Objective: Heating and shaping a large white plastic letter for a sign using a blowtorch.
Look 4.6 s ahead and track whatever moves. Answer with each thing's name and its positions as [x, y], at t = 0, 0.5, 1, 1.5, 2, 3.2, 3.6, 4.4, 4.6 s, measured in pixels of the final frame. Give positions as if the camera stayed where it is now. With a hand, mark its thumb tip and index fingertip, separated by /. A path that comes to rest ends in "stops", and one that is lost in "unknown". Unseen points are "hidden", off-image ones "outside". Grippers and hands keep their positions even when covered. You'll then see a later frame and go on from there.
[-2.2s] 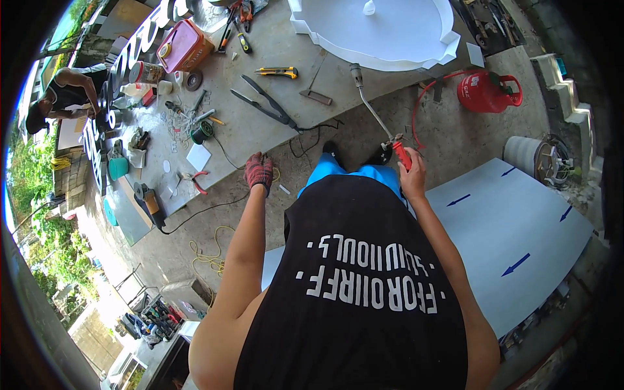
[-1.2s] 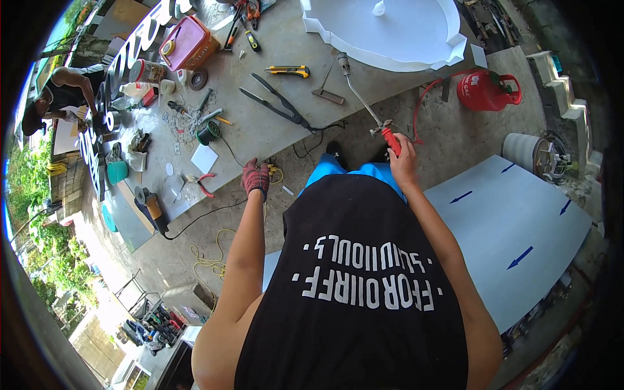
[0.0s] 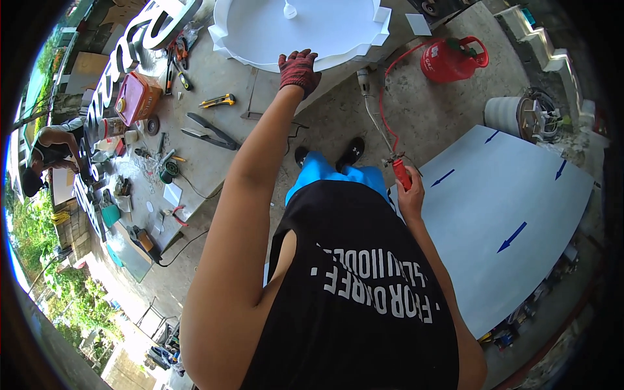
gas blowtorch with red handle: [383, 136] [433, 130] [435, 120] [443, 112] [442, 107] [437, 112] [437, 113] [427, 123] [407, 129]
left hand: [318, 72]/[314, 53] [317, 69]/[321, 58] [317, 71]/[327, 64] [337, 69]/[342, 59] [348, 59]/[341, 65] [325, 66]/[328, 64] [329, 64]/[334, 59] [302, 68]/[314, 65] [300, 66]/[310, 64]
right hand: [398, 181]/[407, 166] [442, 175]/[451, 164] [446, 166]/[455, 153] [452, 158]/[461, 145] [454, 153]/[463, 139] [453, 156]/[461, 141] [453, 158]/[461, 144] [447, 166]/[453, 152] [434, 167]/[439, 152]

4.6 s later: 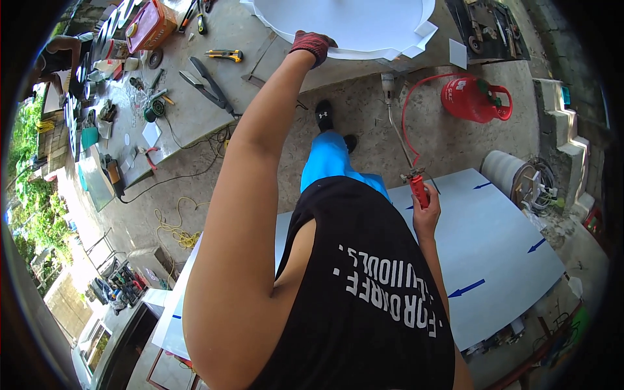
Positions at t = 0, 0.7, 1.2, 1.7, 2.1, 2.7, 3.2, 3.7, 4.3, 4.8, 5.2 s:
gas blowtorch with red handle: [403, 148] [386, 145] [350, 139] [346, 140] [336, 136] [324, 125] [235, 82] [317, 99] [469, 134] [512, 98] [521, 52]
left hand: [320, 47]/[332, 48] [333, 54]/[333, 54] [294, 42]/[300, 40] [299, 42]/[319, 47] [298, 42]/[317, 47] [253, 36]/[251, 25] [259, 113]/[261, 96] [261, 78]/[264, 73] [291, 37]/[281, 42] [259, 46]/[255, 57] [256, 56]/[247, 60]
right hand: [415, 195]/[425, 183] [395, 203]/[407, 192] [367, 198]/[378, 186] [357, 203]/[370, 192] [352, 199]/[365, 187] [349, 190]/[360, 178] [298, 133]/[300, 111] [353, 165]/[363, 148] [458, 190]/[472, 182] [499, 149]/[510, 143] [510, 94]/[520, 92]

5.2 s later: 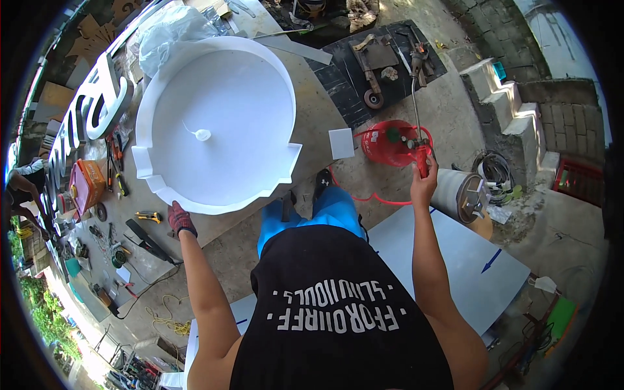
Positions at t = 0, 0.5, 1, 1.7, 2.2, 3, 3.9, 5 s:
gas blowtorch with red handle: [418, 119] [398, 55] [389, 52] [390, 62] [390, 62] [390, 62] hidden hidden
small white square plastic piece: [341, 143] [341, 143] [341, 143] [343, 144] [332, 171] [310, 224] [195, 201] [176, 209]
left hand: [175, 201]/[171, 201] [227, 269]/[216, 273] [298, 256]/[283, 256] [313, 254]/[302, 253] [298, 280]/[295, 276] [281, 260]/[265, 254] [209, 196]/[188, 195] [202, 192]/[184, 190]
right hand: [414, 164]/[427, 156] [401, 84]/[408, 76] [392, 81]/[399, 74] [349, 149]/[346, 124] [388, 191]/[389, 193] [322, 207]/[326, 204] [209, 186]/[204, 183] [195, 201]/[184, 194]

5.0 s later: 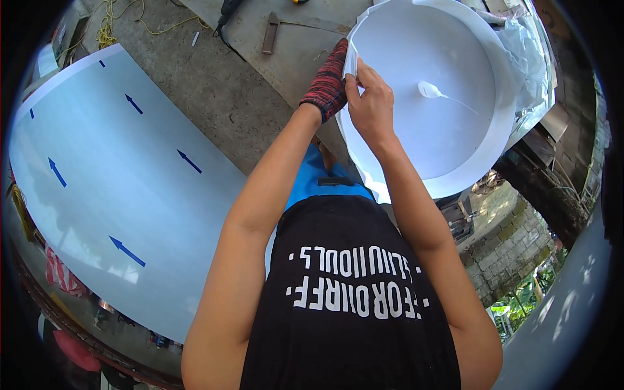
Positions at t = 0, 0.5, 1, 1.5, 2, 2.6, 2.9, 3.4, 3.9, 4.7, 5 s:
small white square plastic piece: [351, 62] [364, 61] [360, 60] [358, 53] [361, 63] [356, 90] [355, 90] [354, 97] [360, 135] [363, 159] [368, 161]
left hand: [350, 75]/[347, 41] [370, 82]/[353, 34] [362, 79]/[354, 38] [359, 83]/[352, 38] [348, 73]/[352, 42] [355, 58]/[357, 44] [353, 54]/[357, 49] [344, 56]/[354, 47] [348, 42]/[362, 33] [346, 60]/[350, 36] [347, 62]/[350, 37]
right hand: [350, 78]/[355, 57] [363, 71]/[367, 56] [354, 70]/[360, 51] [346, 65]/[359, 44] [352, 79]/[356, 53] [344, 110]/[350, 80] [344, 112]/[349, 82] [344, 121]/[347, 90] [358, 156]/[354, 128] [366, 177]/[356, 150] [373, 180]/[362, 154]

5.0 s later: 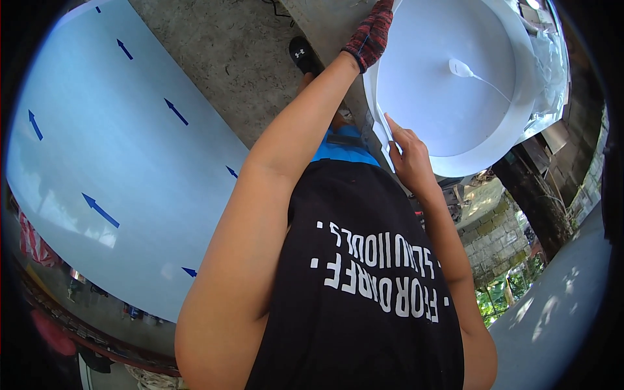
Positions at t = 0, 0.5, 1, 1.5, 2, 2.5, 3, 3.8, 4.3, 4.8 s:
small white square plastic piece: [384, 125] [382, 104] [383, 106] [384, 125] [381, 108] [382, 108] [393, 117] [442, 159] [390, 194] [362, 179]
left hand: [387, 16]/outside [384, 26]/[388, 2] [384, 24]/[387, 3] [388, 70]/[368, 39] [374, 126]/[361, 80] [382, 131]/[367, 87] [378, 129]/[364, 92] [374, 100]/[393, 94] [358, 67]/[371, 80] [365, 82]/[353, 70]
right hand: [395, 143]/[388, 113] [388, 121]/[385, 95] [388, 125]/[383, 97] [399, 144]/[390, 120] [387, 128]/[387, 104] [388, 127]/[383, 101] [404, 131]/[397, 110] [449, 177]/[453, 164] [388, 213]/[396, 204] [362, 198]/[368, 188]

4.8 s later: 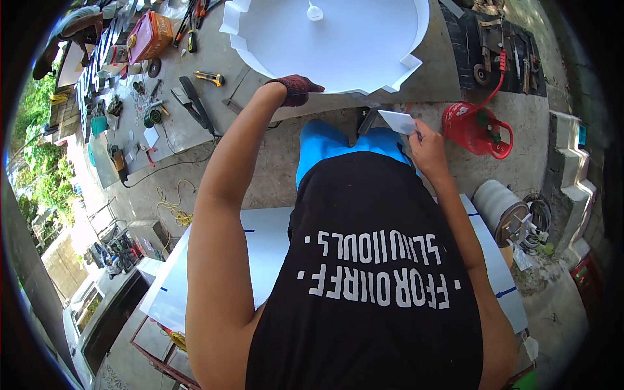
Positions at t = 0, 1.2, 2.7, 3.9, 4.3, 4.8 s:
small white square plastic piece: [397, 122] [339, 136] [334, 138] [330, 137] [325, 140] [337, 131]
left hand: [319, 92]/[313, 96] [312, 96]/[336, 86] [302, 91]/[323, 81] [271, 78]/[289, 77] [319, 99]/[327, 93] [327, 100]/[334, 94]
right hand: [414, 130]/[411, 119] [343, 151]/[348, 144] [340, 149]/[345, 143] [340, 147]/[341, 140] [334, 150]/[337, 142] [346, 143]/[348, 135]

